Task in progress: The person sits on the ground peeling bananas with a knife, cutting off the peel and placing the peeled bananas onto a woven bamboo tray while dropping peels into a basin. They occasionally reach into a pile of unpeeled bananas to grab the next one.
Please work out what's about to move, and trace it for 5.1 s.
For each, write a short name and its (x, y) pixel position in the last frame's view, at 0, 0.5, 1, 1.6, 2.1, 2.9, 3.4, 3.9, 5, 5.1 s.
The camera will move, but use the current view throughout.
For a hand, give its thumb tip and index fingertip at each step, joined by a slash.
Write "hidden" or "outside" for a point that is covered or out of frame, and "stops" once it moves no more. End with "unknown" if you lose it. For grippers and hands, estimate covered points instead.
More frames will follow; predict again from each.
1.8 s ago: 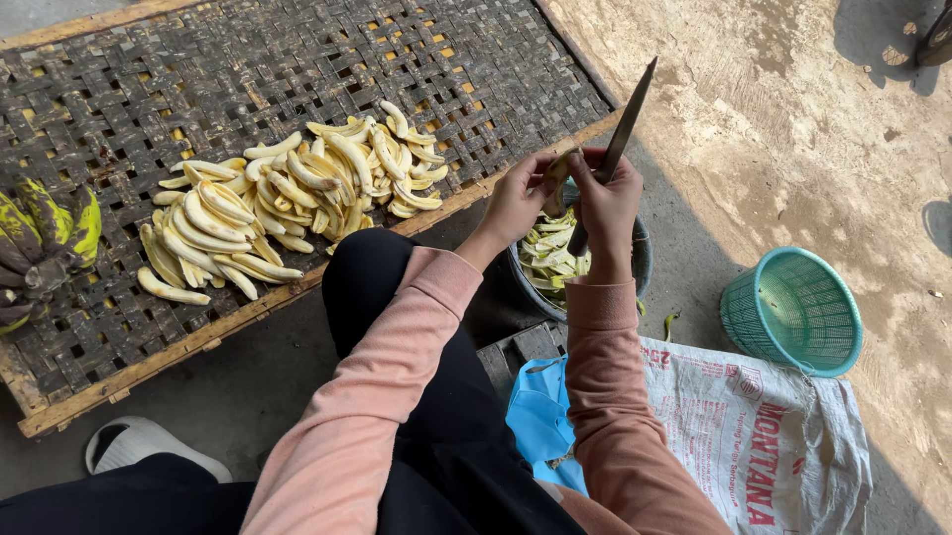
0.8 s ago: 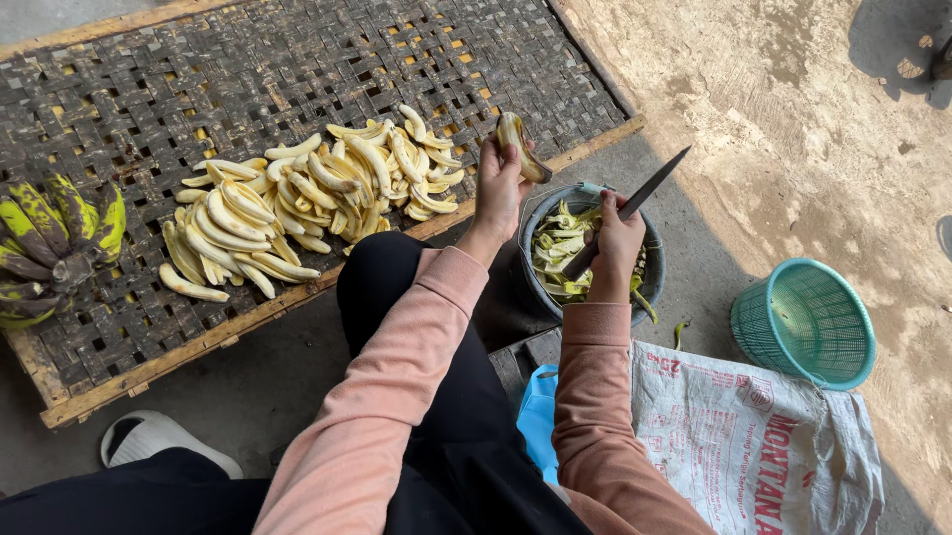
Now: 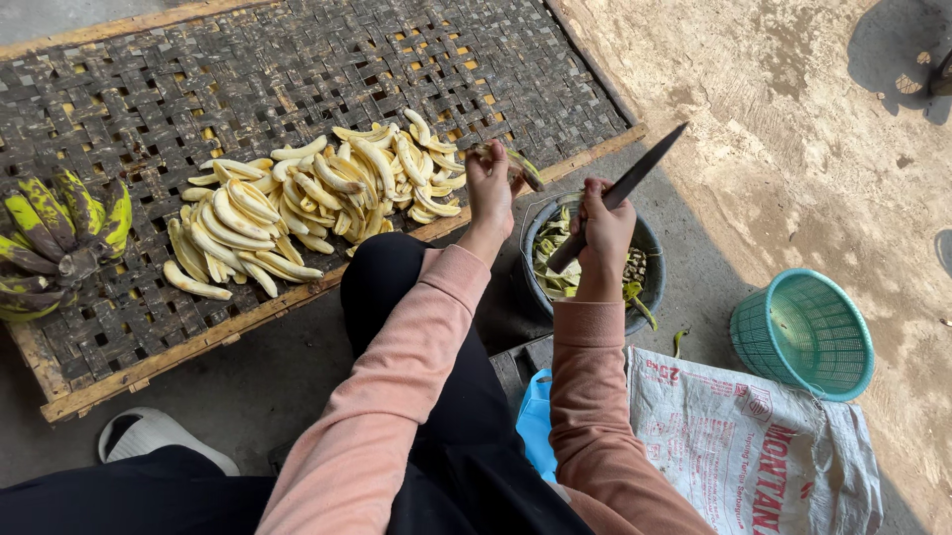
kitchen knife: (617, 195) (573, 185) (570, 182) (611, 194) (655, 198) (630, 211) (525, 223) (479, 210) (350, 108) (333, 88)
small banana: (510, 160) (527, 169) (527, 165) (539, 198) (574, 207) (548, 158) (494, 180) (472, 177) (322, 138) (247, 132)
left hand: (497, 142)/(498, 148) (550, 166)/(518, 149) (545, 162)/(527, 142) (536, 157)/(549, 172) (572, 235)/(585, 209) (549, 178)/(549, 150) (465, 133)/(494, 121) (438, 138)/(470, 129) (324, 94)/(316, 78) (266, 105)/(242, 99)
right hand: (594, 183)/(592, 184) (549, 199)/(553, 190) (555, 188)/(548, 196) (582, 207)/(598, 185) (630, 206)/(630, 206) (613, 212)/(623, 199) (529, 226)/(531, 190) (492, 238)/(493, 198) (379, 127)/(345, 57) (356, 115)/(325, 38)

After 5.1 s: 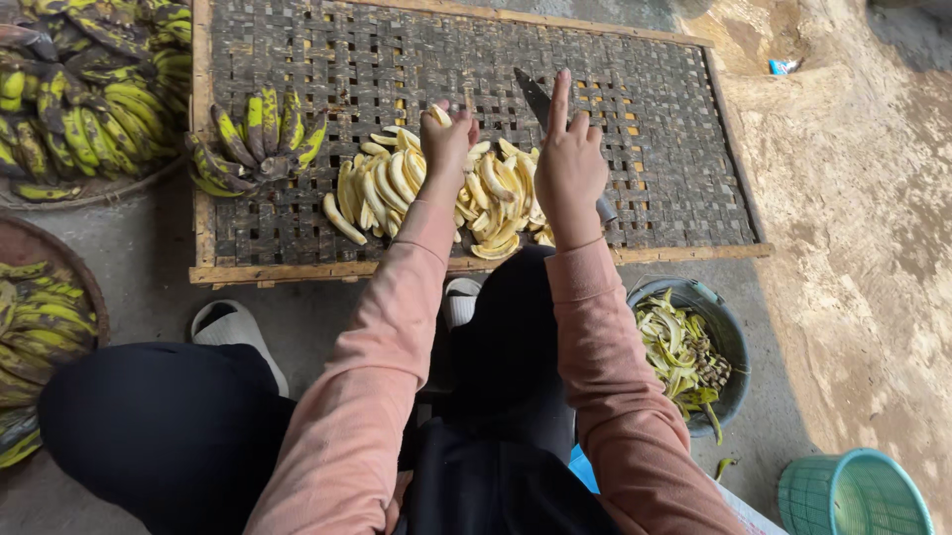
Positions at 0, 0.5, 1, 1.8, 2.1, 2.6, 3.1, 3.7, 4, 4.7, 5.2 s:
kitchen knife: (546, 113) (550, 128) (603, 190) (679, 347) (706, 329) (680, 301) (723, 305) (747, 326) (754, 291) (749, 287) (744, 282)
small green banana: hidden hidden (540, 136) (698, 247) (667, 270) (676, 277) (671, 275) (687, 275) (699, 276) (709, 278) (686, 288)
left hand: (472, 104)/(451, 91) (327, 143)/(320, 107) (533, 144)/(536, 120) (692, 251)/(704, 244) (668, 241)/(672, 268) (681, 253)/(676, 275) (670, 241)/(678, 273) (690, 275)/(695, 281) (704, 296)/(699, 282) (704, 287)/(711, 271) (692, 254)/(700, 259)
right hand: (548, 141)/(566, 72) (545, 150)/(578, 94) (601, 184)/(625, 138) (696, 330)/(684, 338) (704, 332)/(743, 312) (678, 320)/(692, 286) (722, 313)/(753, 295) (736, 311)/(747, 306) (731, 275)/(722, 275) (713, 281)/(718, 276) (719, 270)/(707, 278)

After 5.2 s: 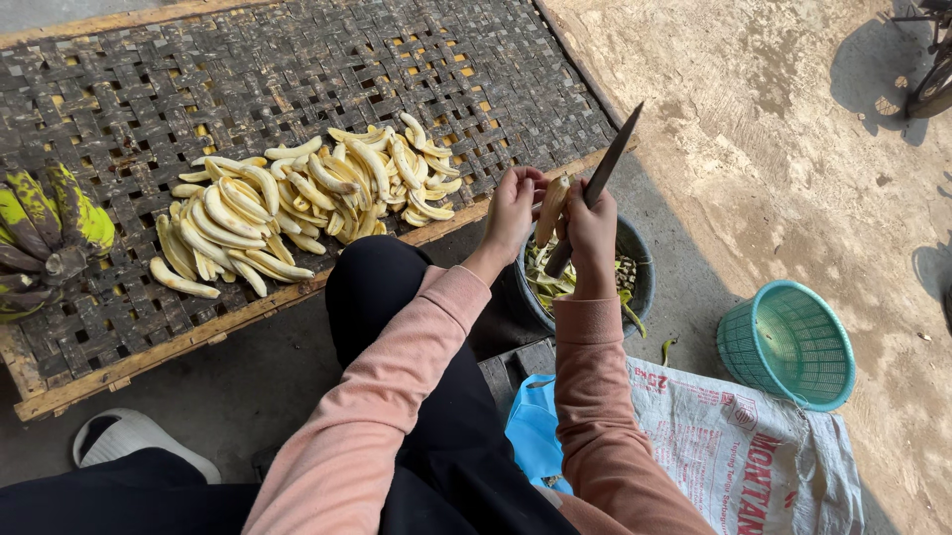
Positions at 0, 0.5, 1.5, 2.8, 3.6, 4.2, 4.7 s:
kitchen knife: (597, 184) (639, 229) (610, 238) (497, 225) (438, 151) (348, 116) (342, 123)
small green banana: (550, 210) (507, 177) (583, 227) (492, 191) (454, 167) hidden hidden
left hand: (542, 176)/(552, 177) (479, 161)/(485, 156) (572, 218)/(577, 211) (468, 150)/(488, 150) (425, 134)/(443, 131) (139, 135)/(51, 135) (14, 263)/outside
right hand: (572, 182)/(565, 194) (617, 209)/(611, 209) (593, 231)/(589, 231) (505, 251)/(509, 213) (447, 194)/(448, 149) (364, 134)/(347, 68) (350, 143)/(341, 77)

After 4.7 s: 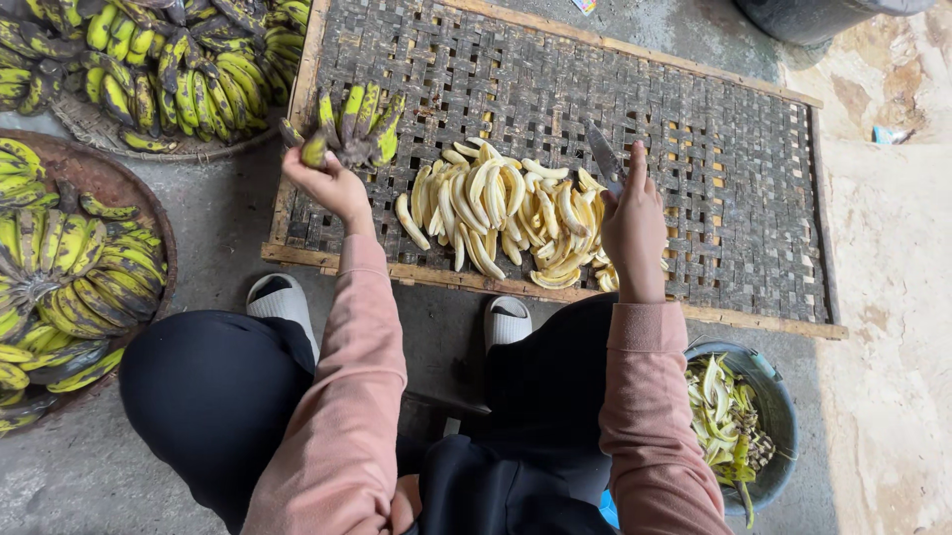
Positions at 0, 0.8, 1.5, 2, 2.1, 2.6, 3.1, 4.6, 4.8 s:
kitchen knife: (614, 178) (774, 304) (784, 401) (757, 404) (769, 388) (739, 383) (790, 379) (811, 376) (819, 360)
small dark-spotted banana: (308, 146) (751, 283) (781, 359) (739, 320) (742, 335) (719, 326) (753, 342) (774, 355) (783, 346)
left hand: (324, 147)/(288, 136) (743, 299)/(737, 261) (759, 366)/(788, 357) (735, 302)/(750, 302) (738, 301)/(748, 327) (710, 285)/(733, 318) (759, 312)/(771, 343) (773, 358)/(779, 346) (767, 349)/(788, 331)
right hand: (606, 197)/(645, 145) (769, 317)/(826, 275) (822, 396)/(773, 395) (760, 399)/(781, 403) (752, 387)/(784, 381) (726, 395)/(766, 356) (784, 380)/(798, 349) (774, 358)/(785, 350) (790, 348)/(798, 341)

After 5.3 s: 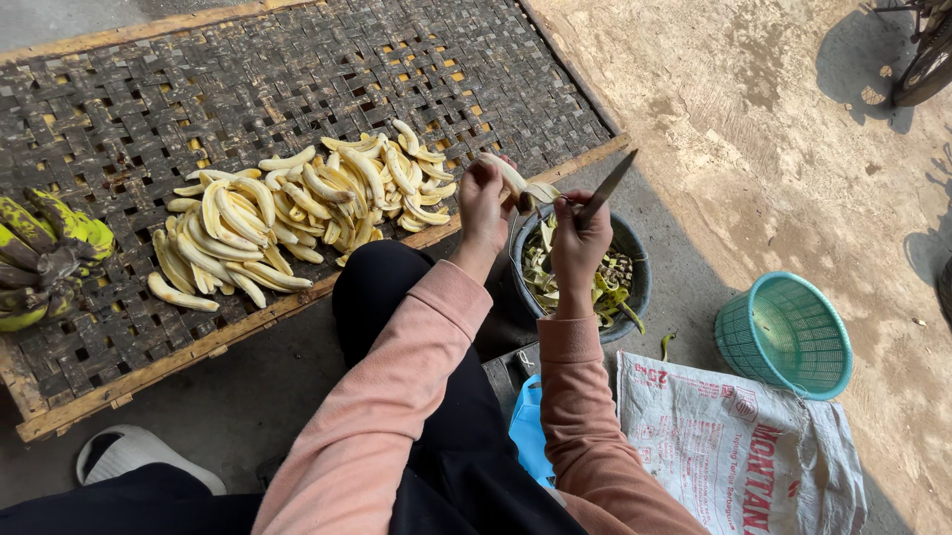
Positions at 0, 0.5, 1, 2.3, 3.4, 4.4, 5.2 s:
kitchen knife: (595, 202) (555, 199) (602, 215) (644, 223) (457, 212) (261, 156) (429, 220)
small dark-spotted banana: (507, 174) (518, 176) (510, 193) (512, 165) (447, 179) (303, 175) hidden
left hand: (495, 164)/(494, 158) (537, 173)/(507, 156) (500, 165)/(519, 168) (509, 165)/(490, 147) (417, 143)/(433, 139) (261, 130)/(282, 134) (68, 283)/(7, 310)
right hand: (560, 201)/(567, 198) (533, 214)/(545, 199) (596, 231)/(603, 206) (615, 218)/(620, 207) (463, 232)/(461, 194) (315, 194)/(291, 143) (427, 236)/(443, 193)

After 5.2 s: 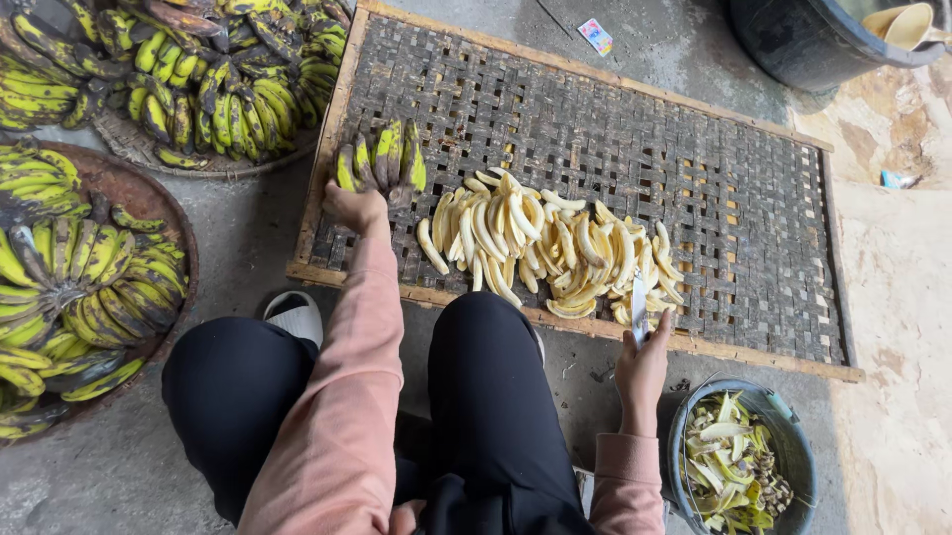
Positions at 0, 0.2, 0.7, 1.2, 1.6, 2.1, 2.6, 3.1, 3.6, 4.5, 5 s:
kitchen knife: (640, 322) (657, 336) (731, 345) (770, 386) (759, 446) (771, 447) (751, 398) (780, 448) (740, 403) (739, 410) (804, 450)
small dark-spotted banana: (345, 174) (366, 182) (668, 208) (745, 374) (699, 303) (715, 331) (746, 346) (736, 369) (749, 362) (726, 368) (738, 372)
bunch of green-black bananas: (385, 163) (405, 159) (403, 197) stops
left hand: (369, 187)/(328, 180) (375, 177)/(351, 167) (678, 227)/(677, 204) (735, 365)/(762, 356) (707, 295)/(713, 308) (721, 323)/(721, 339) (743, 347)/(749, 361) (741, 352)/(760, 373) (736, 354)/(754, 367) (722, 358)/(722, 371) (738, 366)/(743, 376)
right hand: (628, 334)/(671, 310) (646, 341)/(694, 323) (722, 335)/(782, 300) (789, 385)/(752, 369) (756, 445)/(776, 468) (781, 439)/(811, 459) (743, 412)/(779, 384) (782, 453)/(823, 451) (730, 416)/(773, 385) (734, 428)/(786, 400) (814, 458)/(840, 453)

